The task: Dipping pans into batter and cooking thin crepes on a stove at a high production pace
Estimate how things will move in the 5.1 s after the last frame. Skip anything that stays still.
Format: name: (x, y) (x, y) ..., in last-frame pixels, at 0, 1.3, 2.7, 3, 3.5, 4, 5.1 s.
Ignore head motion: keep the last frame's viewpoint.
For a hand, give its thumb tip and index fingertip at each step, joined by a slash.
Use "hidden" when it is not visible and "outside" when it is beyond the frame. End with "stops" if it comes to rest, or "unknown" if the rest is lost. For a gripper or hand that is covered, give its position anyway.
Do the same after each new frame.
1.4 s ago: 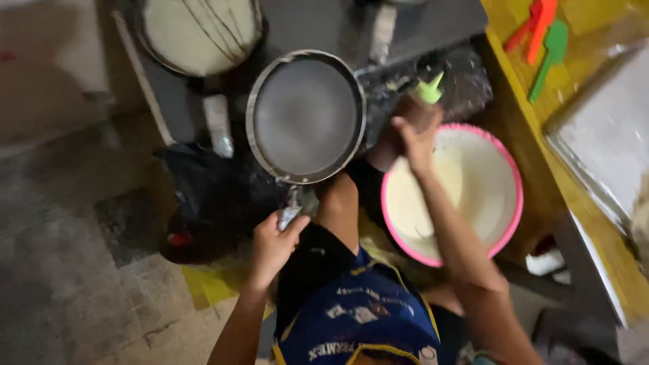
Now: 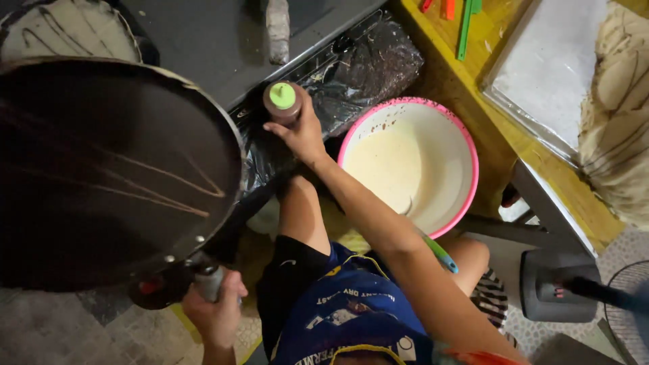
black crepe pan with wrapped handle: (112, 174) (410, 159) (450, 192) (457, 192) (440, 186) (422, 182) (356, 22)
black crepe pan with wrapped handle: (277, 25) (277, 25) (277, 25) (277, 25) (277, 25) (277, 25) outside
chocolate squeeze bottle with green cap: (284, 105) (301, 109) stops
metal ladle with green handle: (428, 241) (473, 206) (506, 203) (498, 200) (455, 227) (424, 227) (434, 248)
left hand: (233, 276)/(233, 280) (370, 201)/(359, 213) (399, 242)/(385, 248) (407, 244)/(395, 253) (373, 220)/(363, 207) (364, 216)/(360, 209) (350, 116)/(347, 125)
right hand: (267, 129)/(293, 85) (508, 244)/(509, 223) (512, 256)/(523, 237) (506, 251)/(519, 234) (468, 255)/(472, 247) (436, 255)/(438, 243) outside

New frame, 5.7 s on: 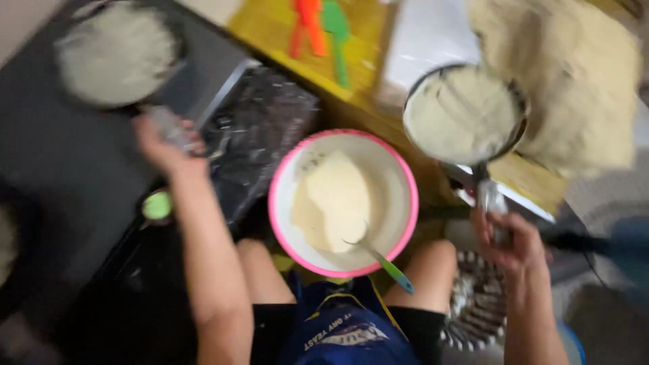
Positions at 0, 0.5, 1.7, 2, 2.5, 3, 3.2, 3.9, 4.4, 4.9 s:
black crepe pan with wrapped handle: (117, 56) (114, 69) stops
black crepe pan with wrapped handle: (465, 115) (530, 44) (263, 119) (53, 285) (254, 234) (346, 238) (328, 234) (37, 276) (255, 143) (436, 246)
chocolate squeeze bottle with green cap: (158, 207) (158, 207) (158, 207) (158, 207) (304, 248) (390, 250) (379, 282) (184, 185) (183, 193) (183, 193)
green spatula: (337, 39) (337, 39) (337, 39) (337, 39) (337, 39) (337, 39) (337, 39) (337, 39) (377, 32) (478, 274)
left hand: (137, 122)/(167, 117) (263, 242)/(288, 243) (361, 242)/(337, 208) (194, 339)/(184, 339) (269, 317)/(269, 326) (331, 317)/(322, 324) (318, 318)/(310, 327) (188, 358)/(195, 354) (271, 252)/(269, 255) (398, 304)/(382, 310)
right hand: (498, 218)/(484, 216) (553, 108)/(567, 92) (346, 201)/(336, 244) (208, 242)/(222, 191) (319, 272)/(320, 221) (396, 264)/(406, 226) (379, 299)/(395, 257) (205, 210)/(198, 154) (377, 58)/(377, 49) (479, 307)/(484, 296)

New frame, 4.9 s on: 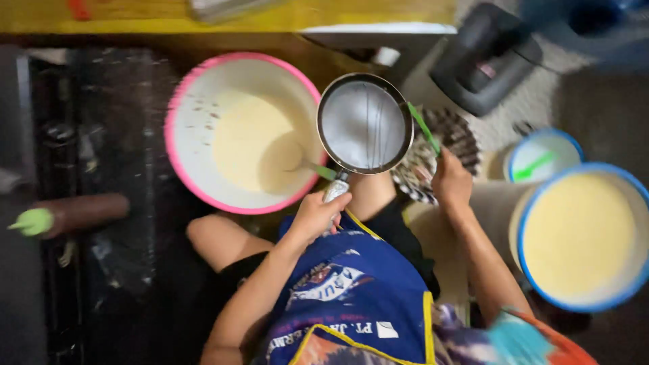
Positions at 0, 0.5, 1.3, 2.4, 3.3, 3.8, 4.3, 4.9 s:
black crepe pan with wrapped handle: (365, 124) (444, 144) (170, 163) (217, 159) (188, 139) (257, 145) (224, 147) (237, 161)
metal ladle with green handle: (312, 166) (312, 166) (312, 166) (290, 131) (261, 133) (291, 107) (318, 90) (326, 151)
green spatula: (425, 130) (480, 177) outside hidden outside stops
left hand: (350, 197)/(341, 210) (387, 197)/(380, 216) (237, 234)/(242, 242) (233, 204)/(243, 216) (266, 191)/(273, 198) (277, 200)/(279, 212) (257, 206)/(254, 214) (240, 215)/(225, 218)
right hand: (440, 161)/(440, 149) (467, 188)/(471, 182) (200, 12)/outside (351, 143)/(335, 121) (335, 155)/(310, 136) (348, 139)/(341, 115) (364, 123)/(361, 102) (348, 159)/(344, 154)

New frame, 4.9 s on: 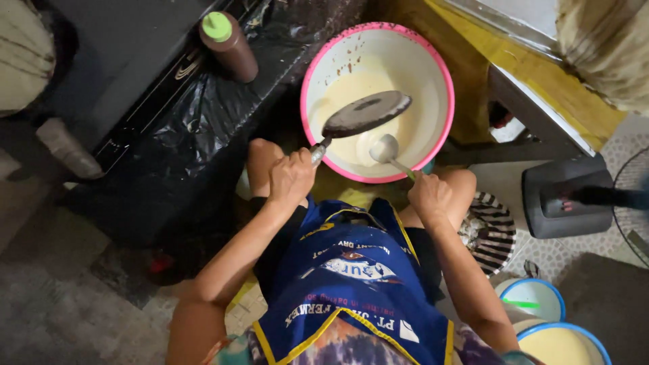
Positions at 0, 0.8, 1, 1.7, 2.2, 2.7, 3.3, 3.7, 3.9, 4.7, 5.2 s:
black crepe pan with wrapped handle: (367, 114) (366, 115) (360, 118) (65, 50) outside outside (4, 85) (14, 88) stops
black crepe pan with wrapped handle: (22, 56) (22, 56) (22, 56) outside (416, 9) outside outside (194, 56) (154, 145) (368, 148) (347, 129)
chocolate squeeze bottle with green cap: (229, 47) (229, 47) (229, 47) (229, 47) (229, 47) (229, 47) (229, 47) (229, 47) (229, 47) (409, 138) (414, 146)
metal ladle with green handle: (400, 165) (393, 184) stops
left hand: (316, 158)/(303, 152) (292, 169)/(296, 163) (286, 168)/(288, 162) (106, 147)/(129, 151) (34, 151)/(60, 141) unknown
right hand: (419, 183)/(414, 178) (243, 192)/(239, 178) (177, 192)/(184, 175) outside (458, 137)/(431, 112) (621, 64)/outside (557, 37)/(560, 33) (264, 159)/(266, 181) (246, 114)/(260, 88) (398, 170)/(414, 139) (398, 170)/(425, 143)

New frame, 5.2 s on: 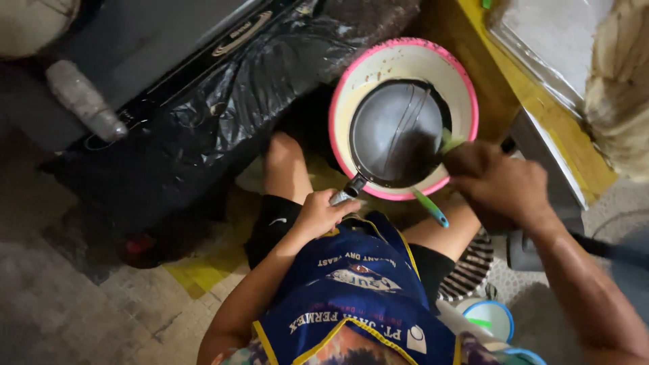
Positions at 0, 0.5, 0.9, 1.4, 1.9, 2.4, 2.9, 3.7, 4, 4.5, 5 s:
black crepe pan with wrapped handle: (400, 134) (183, 49) (361, 81) (436, 133) (399, 138) (419, 130) (412, 106) (451, 112) (443, 150) (471, 145) (428, 125)
chocolate squeeze bottle with green cap: (472, 167) (340, 36) (309, 37) stops
metal ladle with green handle: (429, 206) (429, 206) (429, 206) (429, 206) (424, 179) (484, 197) (485, 155) (478, 157) (482, 160) (514, 165) (471, 171)
left hand: (356, 206)/(342, 212) (248, 194)/(239, 203) (330, 195)/(315, 202) (380, 201)/(354, 208) (351, 195)/(330, 190) (360, 164)/(341, 163) (370, 151)/(357, 163) (410, 163)/(397, 178) (401, 184)/(382, 192) (403, 198)/(386, 203) (374, 176)/(352, 170)
right hand: (456, 187)/(483, 167) (312, 65)/(354, 20) (435, 122)/(437, 123) (489, 247)/(501, 247) (434, 198)/(432, 197) (518, 227)/(518, 209) (509, 207)/(520, 181) (499, 214)/(511, 189) (494, 211)/(507, 194) (518, 225)/(535, 208) (482, 211)/(490, 201)

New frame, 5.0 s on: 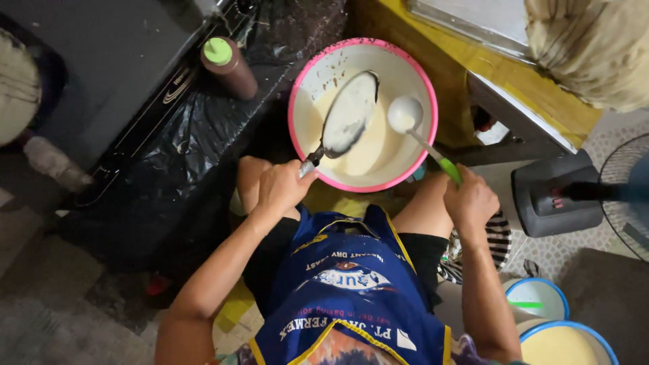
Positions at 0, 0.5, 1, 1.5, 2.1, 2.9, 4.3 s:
black crepe pan with wrapped handle: hidden hidden hidden outside outside outside (259, 4)
black crepe pan with wrapped handle: (350, 114) (356, 128) (346, 122) (309, 116) outside outside outside
metal ladle with green handle: (426, 145) (388, 178) (384, 182) stops
left hand: (318, 175)/(299, 176) (299, 175)/(296, 164) (306, 176)/(304, 171) (301, 174)/(292, 180) outside/(154, 14) (181, 160)/(190, 171) (326, 147)/(305, 119)
right hand: (450, 180)/(458, 168) (410, 196)/(406, 191) (366, 150)/(372, 139) outside (419, 22)/(416, 18) (580, 68)/(610, 36) (317, 126)/(318, 147)

